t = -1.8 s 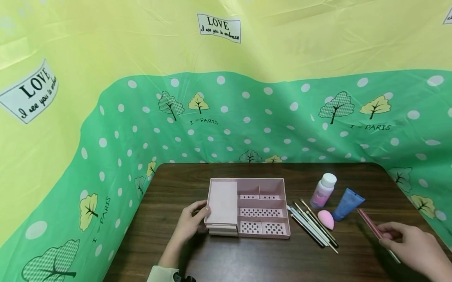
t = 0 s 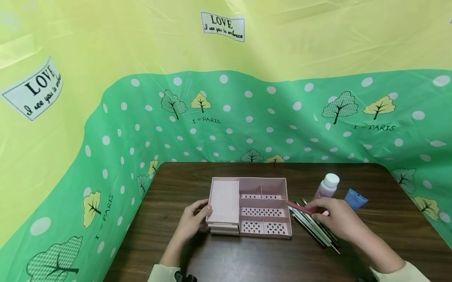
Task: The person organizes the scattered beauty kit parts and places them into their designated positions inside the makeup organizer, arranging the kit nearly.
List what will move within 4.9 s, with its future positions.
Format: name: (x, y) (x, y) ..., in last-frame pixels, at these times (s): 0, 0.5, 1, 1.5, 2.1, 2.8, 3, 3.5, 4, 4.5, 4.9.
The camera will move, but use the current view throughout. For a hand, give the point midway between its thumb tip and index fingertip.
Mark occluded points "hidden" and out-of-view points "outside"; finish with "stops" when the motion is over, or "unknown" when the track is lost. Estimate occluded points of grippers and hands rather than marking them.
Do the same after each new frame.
red lip gloss tube with silver cap: (304, 210) (287, 209) (272, 209) (264, 207) (259, 213) (257, 216) hidden hidden hidden hidden hidden
right hand: (316, 214) (298, 212) (284, 211) (275, 210) (272, 214) (271, 212) (271, 211) (272, 209) (278, 207) (289, 205) (300, 206)

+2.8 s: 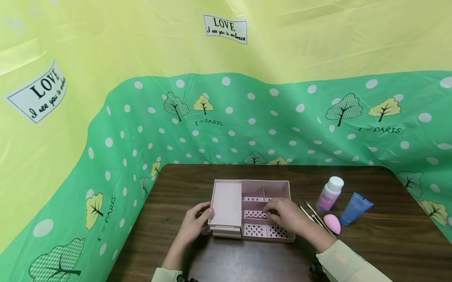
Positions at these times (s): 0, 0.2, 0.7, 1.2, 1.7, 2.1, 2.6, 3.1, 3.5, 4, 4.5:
right hand: (273, 215) (273, 214) (275, 212) (280, 210) (292, 208) (304, 209) (317, 214) (331, 220) (336, 223) (343, 229) (346, 229)

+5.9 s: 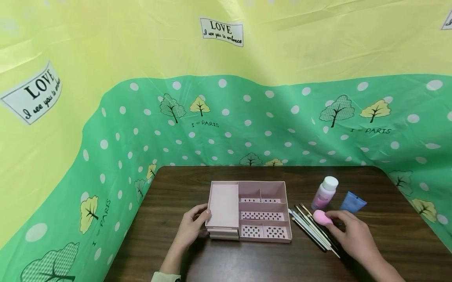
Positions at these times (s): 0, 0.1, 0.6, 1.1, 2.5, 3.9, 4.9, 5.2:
pink makeup sponge: (322, 218) (320, 217) (309, 212) (294, 212) (263, 226) (255, 230) stops
right hand: (334, 222) (331, 220) (321, 216) (306, 216) (272, 229) (265, 232) (278, 226) (289, 223)

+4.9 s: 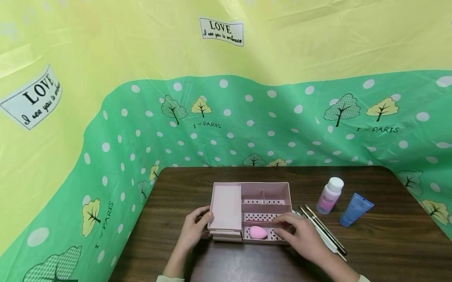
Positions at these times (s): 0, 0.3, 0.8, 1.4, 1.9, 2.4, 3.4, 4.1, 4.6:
blue cosmetic tube: (356, 210) (356, 210) (356, 210) (356, 210) (356, 210) (356, 210) (356, 208) (353, 207) (347, 204)
right hand: (282, 229) (292, 226) (313, 223) (334, 225) (345, 227) (360, 226) (365, 218) (362, 216) (356, 212)

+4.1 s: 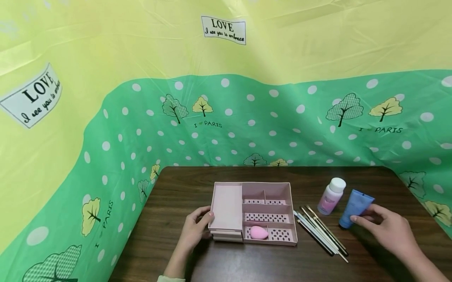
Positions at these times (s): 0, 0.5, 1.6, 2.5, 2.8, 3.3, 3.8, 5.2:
blue cosmetic tube: (356, 208) (350, 205) (319, 191) (288, 184) (277, 184) (264, 185) (259, 188) (249, 191)
right hand: (364, 217) (358, 213) (327, 198) (296, 190) (286, 190) (273, 191) (267, 193) (260, 200)

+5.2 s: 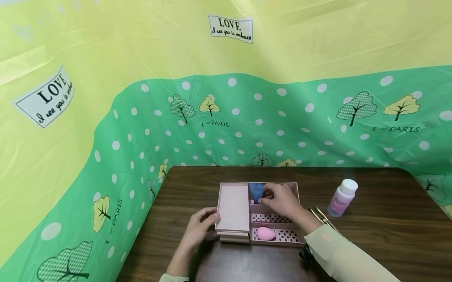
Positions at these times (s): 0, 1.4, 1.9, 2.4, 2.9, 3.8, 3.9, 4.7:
right hand: (268, 200) (278, 199) (287, 200) (298, 202) (311, 205) (330, 212) (331, 213) (345, 216)

